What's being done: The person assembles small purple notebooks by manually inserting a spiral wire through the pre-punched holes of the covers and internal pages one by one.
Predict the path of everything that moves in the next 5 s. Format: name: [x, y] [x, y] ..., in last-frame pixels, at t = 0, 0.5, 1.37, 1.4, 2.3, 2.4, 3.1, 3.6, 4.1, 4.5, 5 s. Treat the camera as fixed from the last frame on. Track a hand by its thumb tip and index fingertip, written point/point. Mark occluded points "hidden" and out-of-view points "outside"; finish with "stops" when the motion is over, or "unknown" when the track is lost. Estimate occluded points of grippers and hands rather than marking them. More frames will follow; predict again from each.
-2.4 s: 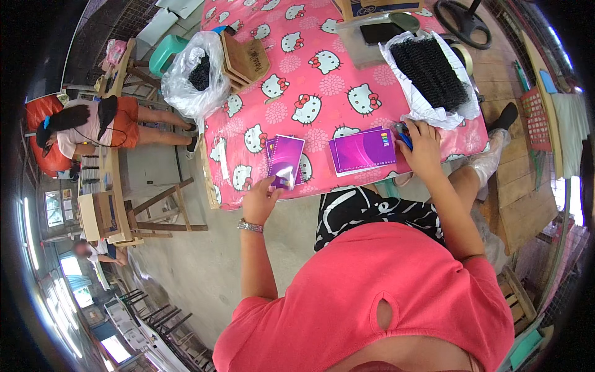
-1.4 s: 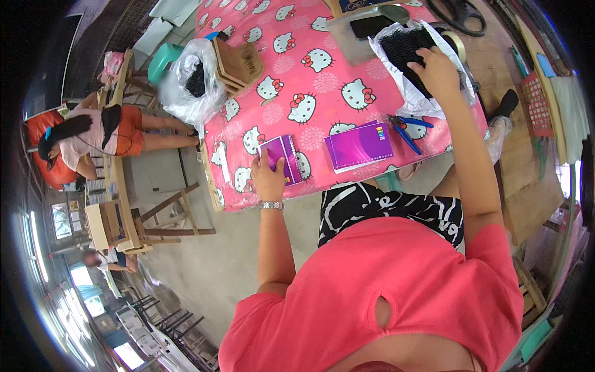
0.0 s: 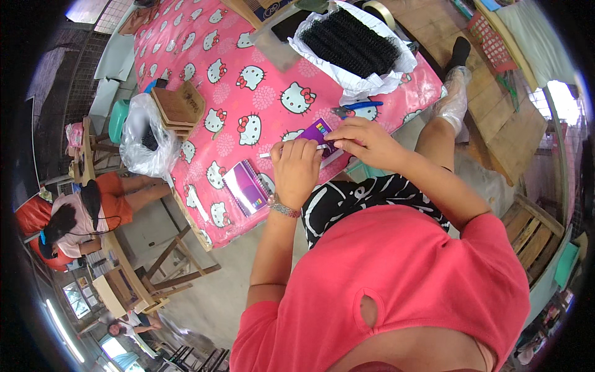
black spiral wire: [333, 142] [333, 147] [330, 150] [330, 150] [315, 151] [315, 150] [303, 153] [294, 155] [281, 156] [281, 156] [287, 150]
left hand: [318, 153]/[314, 144] [319, 154]/[315, 144] [326, 156]/[321, 146] [326, 156]/[321, 146] [316, 156]/[303, 150] [313, 155]/[301, 147] [312, 159]/[300, 150] [292, 161]/[283, 152] [287, 159]/[281, 151] stops
right hand: [338, 144]/[331, 138] [342, 152]/[333, 146] [340, 156]/[333, 140] [340, 156]/[333, 139] [328, 160]/[326, 148] [329, 157]/[327, 144] [325, 168]/[321, 156] [323, 165]/[317, 152] [311, 164]/[309, 154] [306, 166]/[306, 157] [299, 135]/[296, 125]

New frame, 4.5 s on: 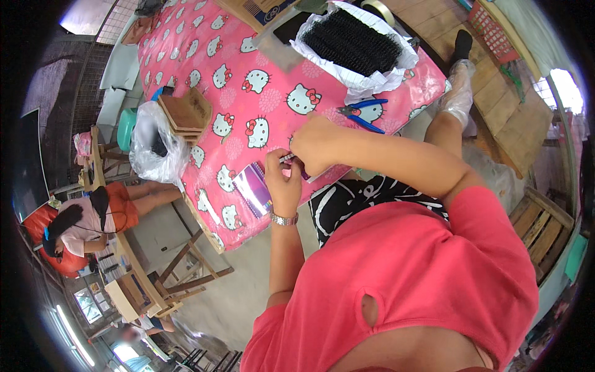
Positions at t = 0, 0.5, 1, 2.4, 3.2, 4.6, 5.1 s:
blue-handled pliers: [359, 113] [359, 113] [359, 120] [312, 187] [349, 185] [336, 188] [354, 152]
small purple notebook: [297, 155] [300, 147] [303, 142] [300, 146] [311, 155] [307, 158] [289, 172]
black spiral wire: [289, 157] [295, 151] [297, 136] [296, 144] [320, 158] [320, 159] [306, 174]
left hand: [296, 159]/[288, 152] [292, 160]/[285, 153] [283, 160]/[279, 157] [285, 171]/[283, 162] [286, 152]/[287, 149] [304, 183]/[313, 192] [285, 198]/[289, 206]
right hand: [314, 166]/[314, 157] [306, 135]/[303, 125] [367, 131]/[358, 105] [310, 198]/[302, 192] [356, 191]/[344, 175] [342, 190]/[336, 177] [357, 165]/[346, 145]

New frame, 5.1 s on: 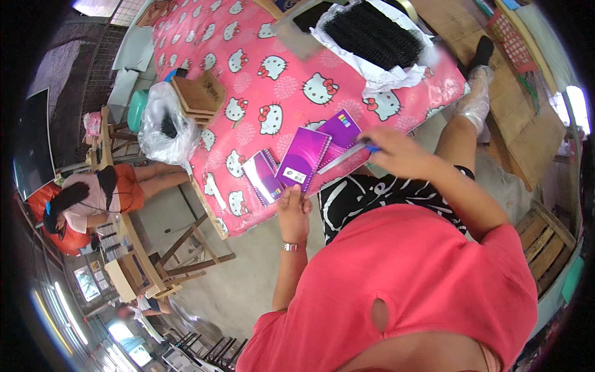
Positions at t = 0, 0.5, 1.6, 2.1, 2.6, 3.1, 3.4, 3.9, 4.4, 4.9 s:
blue-handled pliers: [370, 146] [371, 112] [381, 110] [373, 107] [376, 112] [391, 104] stops
small purple notebook: [303, 159] [242, 173] [259, 165] [259, 175] [265, 174] stops
small purple notebook: [337, 134] [337, 134] [337, 134] [337, 134] [337, 134] [337, 134] [336, 134] [321, 134] [319, 138] [325, 138]
black spiral wire: [319, 164] [258, 174] [267, 173] [272, 172] [279, 166] hidden hidden hidden hidden hidden
black spiral wire: hidden hidden hidden hidden hidden hidden hidden [367, 16] [347, 98] [357, 131]
left hand: [295, 186]/[299, 195] [242, 197]/[250, 205] [257, 145]/[246, 153] [267, 186]/[259, 198] [258, 177]/[252, 188] [215, 119]/[195, 115] [353, 150]/[343, 139] [334, 137]/[328, 130] [349, 135]/[335, 134] [340, 143]/[337, 133]
right hand: [372, 160]/[362, 138] [373, 122]/[368, 106] [385, 98]/[380, 88] [370, 100]/[366, 93] [387, 96]/[382, 87] [373, 39]/[376, 34] [352, 37]/[361, 29] [368, 13]/[375, 15] [359, 107]/[347, 103] [362, 132]/[355, 127]

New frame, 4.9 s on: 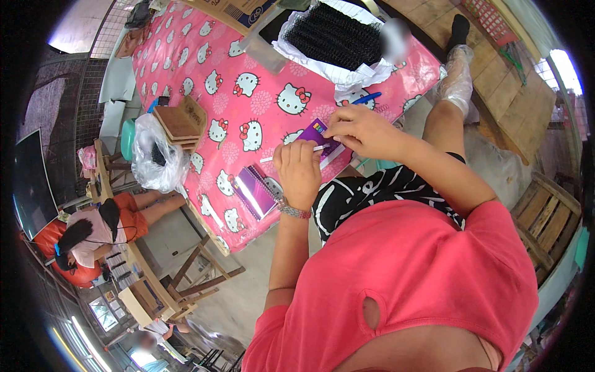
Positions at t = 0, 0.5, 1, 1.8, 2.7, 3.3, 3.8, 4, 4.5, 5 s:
black spiral wire: [331, 139] [329, 145] [327, 148] [318, 150] [303, 152] [296, 153] [290, 155] [288, 156] [283, 158] [280, 160]
left hand: [318, 152]/[313, 143] [324, 151]/[318, 139] [325, 153]/[318, 142] [313, 156]/[302, 147] [319, 159]/[306, 146] [297, 160]/[288, 150] [296, 161]/[290, 151] [293, 162]/[288, 151] [295, 159]/[283, 151] [294, 158]/[276, 151]
right hand: [336, 139]/[328, 135] [337, 146]/[329, 134] [342, 142]/[329, 136] [329, 148]/[322, 134] [328, 162]/[323, 151] [326, 159]/[317, 150] [308, 163]/[304, 158] [307, 161]/[300, 153] [303, 161]/[299, 153] [302, 163]/[296, 155]

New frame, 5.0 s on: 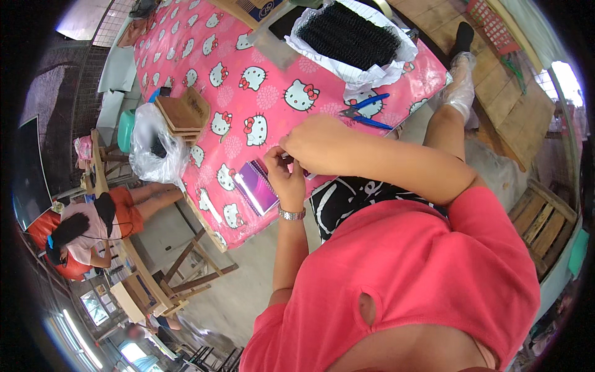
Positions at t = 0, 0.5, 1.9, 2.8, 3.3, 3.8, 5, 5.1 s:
blue-handled pliers: [363, 112] [358, 112] [324, 186] [348, 185] [342, 184] [345, 182] [356, 115] [355, 116]
small purple notebook: [294, 154] [313, 141] [300, 131] [306, 157] [308, 156] [308, 156] [245, 197] [243, 201]
black spiral wire: [286, 155] [313, 138] [299, 130] [322, 156] [325, 155] [325, 155] [247, 187] [242, 191]
left hand: [299, 154]/[281, 146] [297, 153]/[287, 148] [288, 170]/[286, 160] [297, 182]/[302, 185] [315, 180]/[324, 187] [315, 180]/[322, 188] [262, 216]/[256, 217] [262, 217]/[257, 217]
right hand: [309, 159]/[303, 151] [365, 119]/[356, 104] [325, 186]/[311, 180] [360, 180]/[346, 170] [354, 183]/[349, 170] [353, 187]/[353, 176] [359, 121]/[357, 96] [359, 124]/[356, 98]

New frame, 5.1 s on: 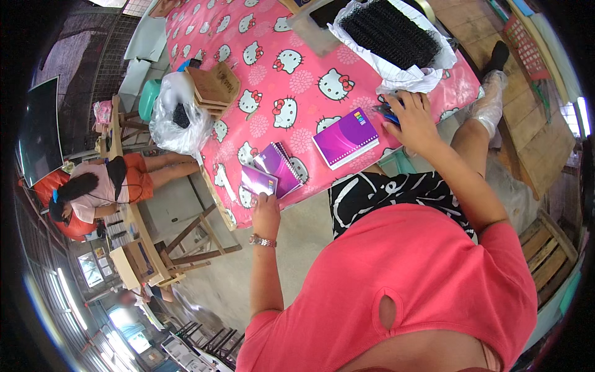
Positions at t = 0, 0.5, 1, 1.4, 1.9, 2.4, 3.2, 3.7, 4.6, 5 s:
blue-handled pliers: [389, 113] [390, 113] [405, 109] stops
small purple notebook: [259, 181] [257, 186] [260, 175] [270, 165] [281, 166] stops
small purple notebook: [346, 137] [346, 137] [346, 137] [346, 137] [346, 137] [344, 135] [331, 140] stops
black spiral wire: hidden hidden hidden hidden [391, 22] [361, 105] [377, 130] [372, 138] [362, 141] [352, 139]
left hand: [277, 201]/[272, 200] [186, 154]/[181, 151] [257, 175]/[239, 168] [266, 184]/[257, 165] [295, 174]/[290, 161] [348, 162]/[351, 147] [347, 144]/[347, 133] [349, 144]/[349, 134] [354, 146]/[352, 133] [345, 147]/[335, 136]
right hand: [389, 122]/[390, 96] [402, 114]/[404, 94] [400, 39]/[404, 29] [384, 32]/[385, 22] [394, 12]/[378, 6] [387, 111]/[372, 100] [383, 136]/[374, 128] [383, 141]/[373, 136] [369, 143]/[361, 129] [364, 149]/[359, 134]

